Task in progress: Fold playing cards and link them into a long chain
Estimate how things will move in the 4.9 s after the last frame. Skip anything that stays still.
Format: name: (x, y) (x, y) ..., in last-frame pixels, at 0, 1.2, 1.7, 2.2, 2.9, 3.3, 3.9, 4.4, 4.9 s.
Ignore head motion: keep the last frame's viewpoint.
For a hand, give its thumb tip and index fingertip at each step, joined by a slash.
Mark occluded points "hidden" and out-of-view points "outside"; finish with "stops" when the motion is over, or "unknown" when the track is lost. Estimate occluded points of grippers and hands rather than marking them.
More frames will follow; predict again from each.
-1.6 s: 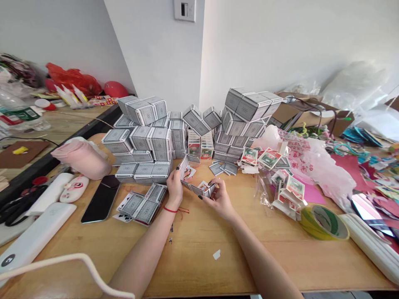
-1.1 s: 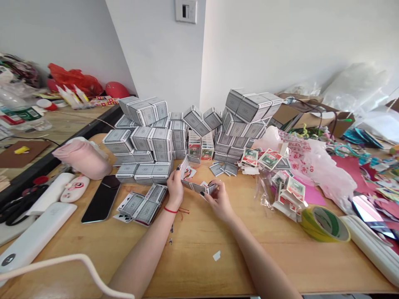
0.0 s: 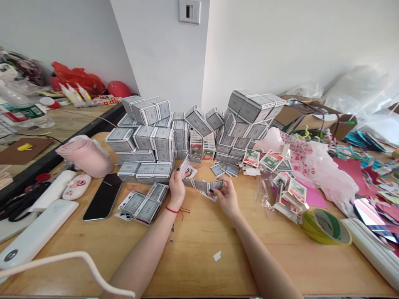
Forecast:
chain of folded playing cards: (197, 184) (198, 203) (199, 200) (200, 199) (200, 199) (201, 200) (194, 209) (191, 213) (189, 223)
face playing card: (209, 194) (208, 190) (212, 186) (218, 181) (219, 179) (218, 180) hidden hidden hidden
left hand: (179, 171)/(185, 171) (183, 173)/(190, 171) (184, 172)/(188, 171) (183, 172)/(189, 172) (183, 172)/(188, 172) (183, 173)/(189, 172) (190, 177)/(196, 176) (193, 181)/(199, 175) (196, 178)/(202, 174)
right hand: (214, 189)/(219, 181) (211, 193)/(214, 181) (214, 191)/(216, 188) (222, 184)/(218, 184) (224, 185)/(220, 184) (223, 186)/(219, 186) (227, 187)/(221, 178) (227, 186)/(221, 178) (220, 190)/(212, 186)

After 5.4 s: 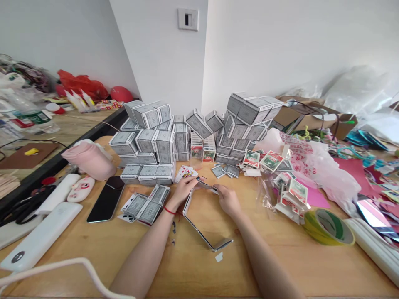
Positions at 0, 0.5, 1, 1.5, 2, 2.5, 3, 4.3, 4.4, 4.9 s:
chain of folded playing cards: (193, 226) (194, 226) (194, 227) (193, 230) (196, 232) (190, 231) (195, 232) (188, 229) (185, 228) (193, 226)
left hand: (200, 181)/(204, 180) (200, 181)/(204, 180) (200, 181)/(205, 180) (200, 182)/(205, 183) (199, 183)/(203, 188) (199, 183)/(200, 190) (200, 182)/(203, 188) unknown
right hand: (220, 191)/(211, 188) (218, 192)/(209, 190) (214, 192)/(208, 189) (217, 186)/(213, 187) (217, 187)/(214, 188) (217, 187)/(214, 189) (215, 186)/(214, 189) (209, 176)/(200, 173) (211, 177)/(201, 173) (207, 178)/(199, 175)

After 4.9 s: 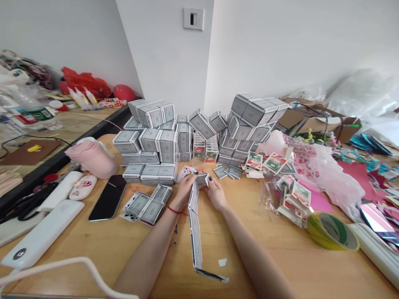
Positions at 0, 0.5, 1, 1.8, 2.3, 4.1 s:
chain of folded playing cards: (195, 227) (191, 228) (204, 225) (204, 232) (177, 228) (193, 220)
left hand: (198, 176)/(201, 178) (199, 177)/(200, 181) (199, 179)/(200, 176) (201, 180)/(201, 180) (190, 172)/(200, 174) (188, 170)/(192, 172)
right hand: (209, 178)/(201, 175) (207, 178)/(201, 181) (206, 181)/(201, 174) (204, 186)/(198, 186) (206, 179)/(203, 183) (208, 175)/(210, 179)

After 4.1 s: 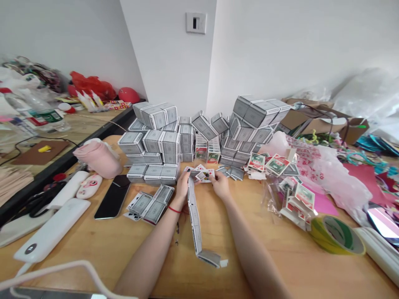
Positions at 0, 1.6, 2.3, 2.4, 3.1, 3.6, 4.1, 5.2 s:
chain of folded playing cards: (195, 220) (211, 204) (211, 215) (212, 216) (208, 220) (214, 218) (225, 225) (227, 226)
face playing card: (204, 176) (233, 175) (233, 183) (228, 182) (205, 176) (201, 175) (202, 176) (203, 180)
right hand: (209, 176)/(212, 180) (238, 177)/(235, 177) (243, 186)/(240, 190) (238, 182)/(235, 186) (220, 171)/(216, 169) (221, 180)/(217, 176) (222, 179)/(220, 177) (222, 181)/(216, 178)

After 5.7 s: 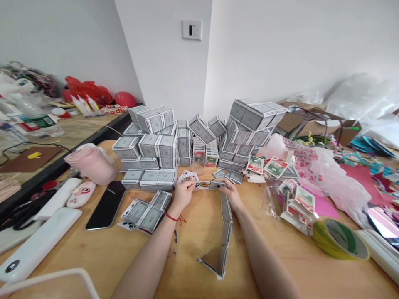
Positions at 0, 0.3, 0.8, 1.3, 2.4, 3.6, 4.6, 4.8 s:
chain of folded playing cards: (226, 233) (226, 234) (225, 234) (224, 233) (212, 228) (214, 238) stops
face playing card: (202, 185) (202, 185) (203, 186) (204, 187) (207, 186) (210, 190) stops
left hand: (194, 185)/(199, 182) (194, 184)/(198, 182) (196, 186)/(200, 185) (198, 188)/(202, 189) (203, 187)/(207, 192) (207, 187)/(208, 190) (204, 193)/(207, 192) (204, 193)/(207, 192)

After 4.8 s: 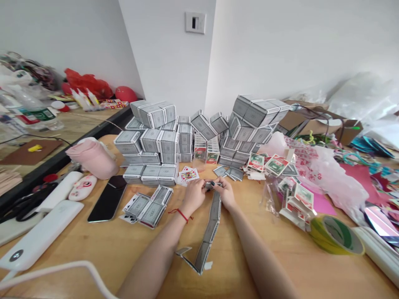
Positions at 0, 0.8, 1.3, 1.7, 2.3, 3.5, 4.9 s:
folded grey card square: (236, 174) (236, 173) (231, 174) (230, 173) (212, 176) (211, 176) (196, 180)
left hand: (204, 189)/(207, 188) (200, 184)/(202, 173) (199, 188)/(203, 175) (199, 184)/(203, 177) (199, 178)/(201, 174) (199, 178)/(205, 181) (191, 182)/(192, 183)
right hand: (212, 184)/(214, 185) (235, 179)/(239, 170) (229, 178)/(237, 171) (231, 177)/(232, 173) (221, 182)/(216, 179) (211, 184)/(215, 173) (204, 192)/(201, 185)

